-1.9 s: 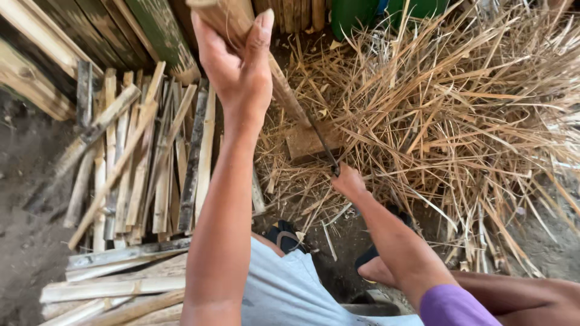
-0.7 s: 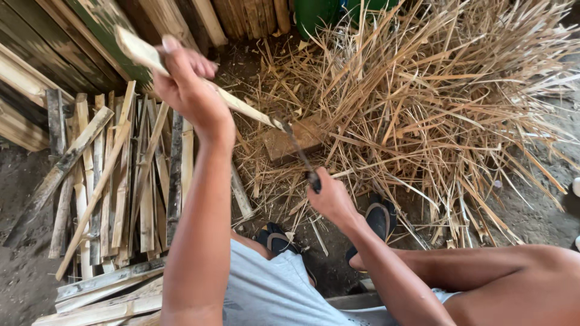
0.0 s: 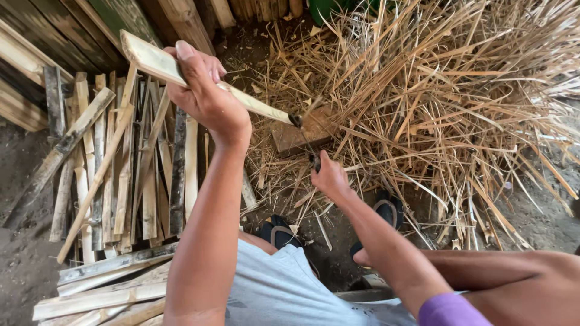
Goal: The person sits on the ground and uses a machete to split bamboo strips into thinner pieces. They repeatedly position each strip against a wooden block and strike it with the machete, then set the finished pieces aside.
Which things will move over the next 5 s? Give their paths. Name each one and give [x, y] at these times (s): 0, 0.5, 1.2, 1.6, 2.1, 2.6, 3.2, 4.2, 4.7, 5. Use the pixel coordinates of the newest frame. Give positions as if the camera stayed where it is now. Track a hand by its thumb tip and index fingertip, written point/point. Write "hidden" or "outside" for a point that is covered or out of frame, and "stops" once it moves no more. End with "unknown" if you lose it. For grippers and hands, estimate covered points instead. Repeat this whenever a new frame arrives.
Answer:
machete: [307, 145] [290, 125] [268, 116] [289, 130] [313, 140] [317, 143] [318, 141] [313, 140] [306, 140] [296, 131]
tan bamboo strip: [227, 92] [237, 90] [242, 102] [239, 101] [228, 87] [241, 93] [220, 94] [210, 93] [240, 74] [242, 77]
left hand: [189, 56]/[206, 66] [198, 45]/[219, 66] [208, 56]/[215, 78] [195, 63]/[201, 79] [190, 50]/[203, 70] [193, 52]/[224, 54] [183, 49]/[206, 70] [172, 51]/[181, 82] [240, 46]/[222, 54] [235, 38]/[218, 40]
right hand: [313, 171]/[320, 161] [304, 175]/[313, 160] [300, 172]/[307, 163] [307, 170]/[314, 160] [319, 174]/[328, 169] [319, 176]/[329, 169] [325, 172]/[331, 179] [319, 165]/[328, 175] [325, 172]/[326, 184] [311, 161]/[312, 162]

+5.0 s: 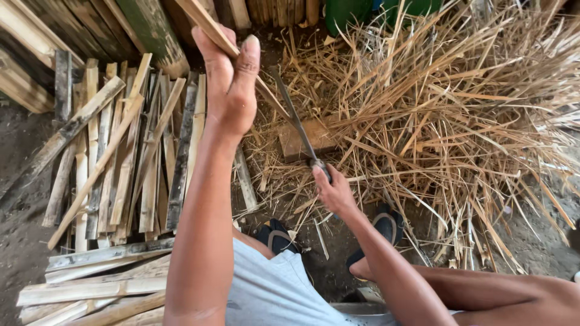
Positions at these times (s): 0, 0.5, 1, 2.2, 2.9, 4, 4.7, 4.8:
machete: [302, 134] [313, 142] [316, 142] [307, 134] [145, 189] [205, 140] [234, 146] [240, 151]
tan bamboo strip: [254, 77] [245, 69] [266, 75] [255, 74] [114, 208] [124, 303] stops
gray weathered bamboo strip: [239, 158] [239, 158] [239, 158] [239, 158] [239, 158] [195, 134] [196, 144] [196, 147]
left hand: [251, 38]/[233, 39] [238, 33]/[223, 34] [258, 29]/[240, 24] [250, 37]/[223, 26] [91, 202]/[65, 216] [227, 178]/[214, 177] [221, 177]/[227, 172] [217, 178]/[219, 169]
right hand: [315, 165]/[315, 166] [324, 163]/[331, 170] [327, 163]/[332, 173] [322, 164]/[325, 173] [185, 209]/[197, 218] [226, 161]/[229, 173] [251, 172]/[262, 183] [255, 176]/[265, 187]

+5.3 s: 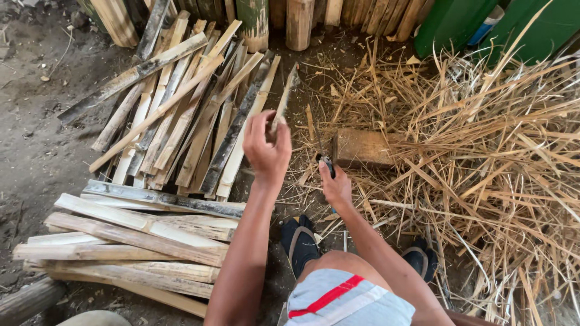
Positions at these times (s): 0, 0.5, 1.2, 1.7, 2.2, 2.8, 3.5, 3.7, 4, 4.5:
machete: [319, 140] [347, 153] [487, 116] [442, 105] [395, 155] [409, 121] [388, 117] [393, 150] [365, 117] [388, 149]
gray weathered bamboo strip: [284, 101] [322, 28] [392, 118] [382, 121] [370, 103] [355, 128] [349, 120] [335, 114] [330, 107] [331, 93]
left hand: [280, 119]/[272, 112] [355, 20]/[359, 48] [491, 30]/[473, 68] [452, 27]/[445, 68] [457, 55]/[441, 73] [458, 123]/[441, 127] [458, 104]/[433, 111] [425, 85]/[408, 98] [398, 68]/[402, 70] [388, 35]/[389, 47]
right hand: [321, 162]/[324, 175] [351, 174]/[349, 174] [431, 196]/[452, 192] [407, 199]/[422, 194] [394, 215]/[407, 213] [416, 229]/[432, 217] [408, 222]/[421, 207] [391, 196]/[405, 182] [383, 195]/[394, 183] [381, 182]/[390, 171]

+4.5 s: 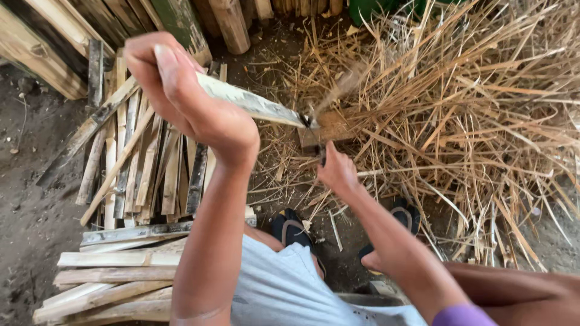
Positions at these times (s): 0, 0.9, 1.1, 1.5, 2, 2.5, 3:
machete: [314, 131] [330, 141] [285, 100] [283, 105] [314, 135] [320, 140] [330, 141]
gray weathered bamboo strip: [240, 100] [256, 112] [289, 134] [301, 142] [279, 131] [251, 115] [252, 89]
left hand: [164, 66]/[188, 69] [177, 74]/[214, 82] [227, 105]/[255, 110] [223, 113]/[249, 118] [179, 93]/[217, 107] [140, 70]/[182, 87] [151, 41]/[188, 39]
right hand: [318, 164]/[324, 150] [339, 175]/[340, 164] [319, 182]/[329, 167] [317, 174]/[330, 149] [318, 168]/[328, 147] [324, 172]/[334, 149] [331, 175]/[340, 157]

